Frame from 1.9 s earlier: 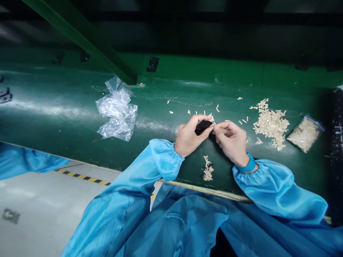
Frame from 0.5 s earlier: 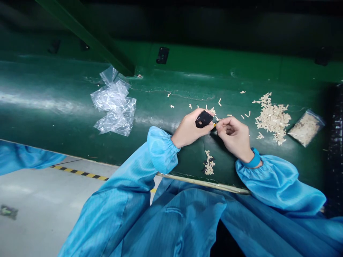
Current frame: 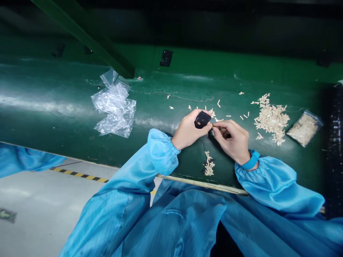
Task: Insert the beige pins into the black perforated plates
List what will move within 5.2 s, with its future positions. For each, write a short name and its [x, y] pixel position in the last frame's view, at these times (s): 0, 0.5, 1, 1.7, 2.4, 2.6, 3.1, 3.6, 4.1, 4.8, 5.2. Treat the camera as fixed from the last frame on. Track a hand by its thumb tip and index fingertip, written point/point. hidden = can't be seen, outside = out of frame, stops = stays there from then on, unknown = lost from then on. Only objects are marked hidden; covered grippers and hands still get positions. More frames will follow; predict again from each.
black perforated plate: [202, 120] [201, 119] [203, 120] [207, 121] stops
left hand: [210, 125]/[210, 116] [211, 128]/[208, 113] [212, 138]/[209, 119] [210, 122]/[211, 123] [209, 123]/[210, 124] [209, 123]/[210, 125] [209, 123]/[211, 123] [209, 123]/[211, 123] [209, 123]/[211, 124] [210, 123]/[210, 127] [210, 124]/[209, 129]
right hand: [216, 130]/[214, 128] [221, 122]/[222, 123] [214, 137]/[215, 140] [215, 133]/[220, 135] stops

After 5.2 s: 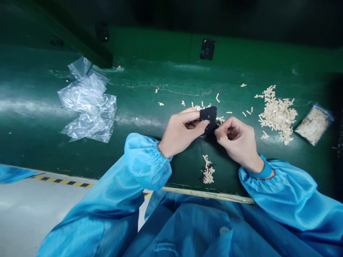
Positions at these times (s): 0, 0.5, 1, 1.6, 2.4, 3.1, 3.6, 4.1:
black perforated plate: [208, 121] [208, 121] [205, 120] [203, 119] [207, 122] [204, 115] [203, 117] [203, 119]
small beige pin: hidden hidden [216, 126] [218, 124] [220, 123] [221, 121] [222, 122] hidden
left hand: [209, 123]/[208, 129] [209, 123]/[207, 129] [209, 120]/[210, 117] [208, 119]/[208, 117] [212, 123]/[213, 119] [209, 116]/[205, 113] [209, 117]/[200, 113] [209, 119]/[198, 117]
right hand: [214, 133]/[220, 135] [214, 133]/[220, 135] [214, 129]/[219, 133] [218, 128]/[220, 132] [221, 128]/[222, 135] [230, 117]/[224, 126] [224, 122]/[226, 131] [223, 124]/[227, 133]

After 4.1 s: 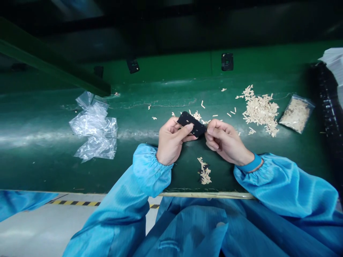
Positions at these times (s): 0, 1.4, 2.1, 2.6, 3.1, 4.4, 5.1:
black perforated plate: [192, 125] [190, 125] [188, 129] [212, 55] stops
black perforated plate: [133, 66] [133, 66] [133, 66] [133, 66] [152, 72] [165, 130] [178, 123]
left hand: [194, 125]/[186, 124] [197, 125]/[190, 125] [198, 125]/[192, 125] [173, 76]/[171, 73] [161, 71]/[162, 68] [193, 119]/[190, 118] [197, 125]/[192, 119]
right hand: [206, 128]/[213, 135] [207, 125]/[209, 130] [202, 128]/[206, 128] [206, 125]/[204, 122] [202, 144]/[202, 142] [204, 132]/[203, 133] [200, 129]/[202, 131]

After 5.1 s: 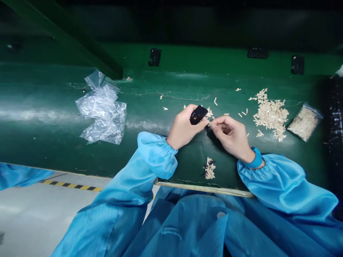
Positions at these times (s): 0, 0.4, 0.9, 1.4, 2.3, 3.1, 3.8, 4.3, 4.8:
black perforated plate: [198, 115] [203, 119] [193, 110] [203, 120] [208, 121] [212, 123] [200, 116] [200, 115] [203, 119]
left hand: [208, 121]/[203, 115] [206, 124]/[208, 115] [196, 115]/[198, 108] [204, 124]/[210, 116] [208, 126]/[212, 116] [210, 126]/[214, 115] [208, 120]/[207, 115] [209, 116]/[207, 115] [204, 114]/[210, 116]
right hand: [211, 126]/[211, 127] [212, 125]/[211, 128] [214, 124]/[212, 125] [214, 126]/[211, 126] [212, 126]/[212, 128] [214, 123]/[216, 127] [213, 125]/[215, 127] [214, 126]/[217, 129] [212, 131]/[216, 133]

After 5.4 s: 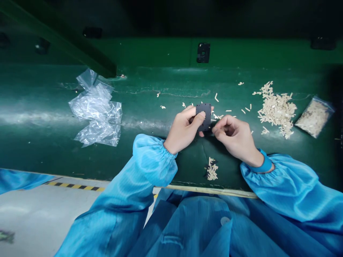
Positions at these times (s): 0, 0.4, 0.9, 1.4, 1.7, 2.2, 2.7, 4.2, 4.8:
left hand: [207, 112]/[213, 114] [209, 112]/[215, 115] [210, 114]/[217, 115] [205, 109]/[212, 107] [204, 110]/[207, 105] [208, 112]/[208, 107] [209, 115]/[211, 108] [212, 117]/[214, 115] [208, 113]/[209, 110]
right hand: [212, 132]/[216, 133] [213, 133]/[216, 134] [213, 132]/[216, 133] [221, 120]/[217, 124] [219, 122]/[220, 126] [216, 124]/[219, 128] [217, 126]/[220, 132] [218, 133]/[220, 134] [219, 127]/[220, 131]

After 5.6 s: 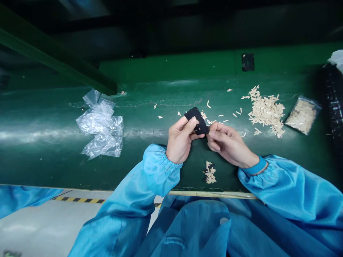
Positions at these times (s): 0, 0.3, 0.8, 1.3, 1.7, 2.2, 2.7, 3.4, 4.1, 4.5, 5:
black perforated plate: [197, 121] [197, 121] [196, 121] [198, 122] [200, 124] [202, 125] stops
left hand: [198, 119]/[198, 120] [197, 118]/[198, 119] [196, 118]/[198, 120] [200, 121]/[193, 118] [202, 123]/[195, 121] [204, 125]/[197, 123] [205, 126]/[197, 124] [205, 125]/[195, 125] [206, 127]/[194, 127] stops
right hand: [209, 132]/[214, 137] [208, 132]/[214, 138] [208, 132]/[211, 138] [217, 123]/[218, 127] [218, 125]/[217, 124] [220, 128]/[218, 125] [221, 127]/[220, 128] [219, 130]/[218, 127] [218, 132]/[221, 131] [218, 130]/[220, 128] [218, 129]/[218, 125]

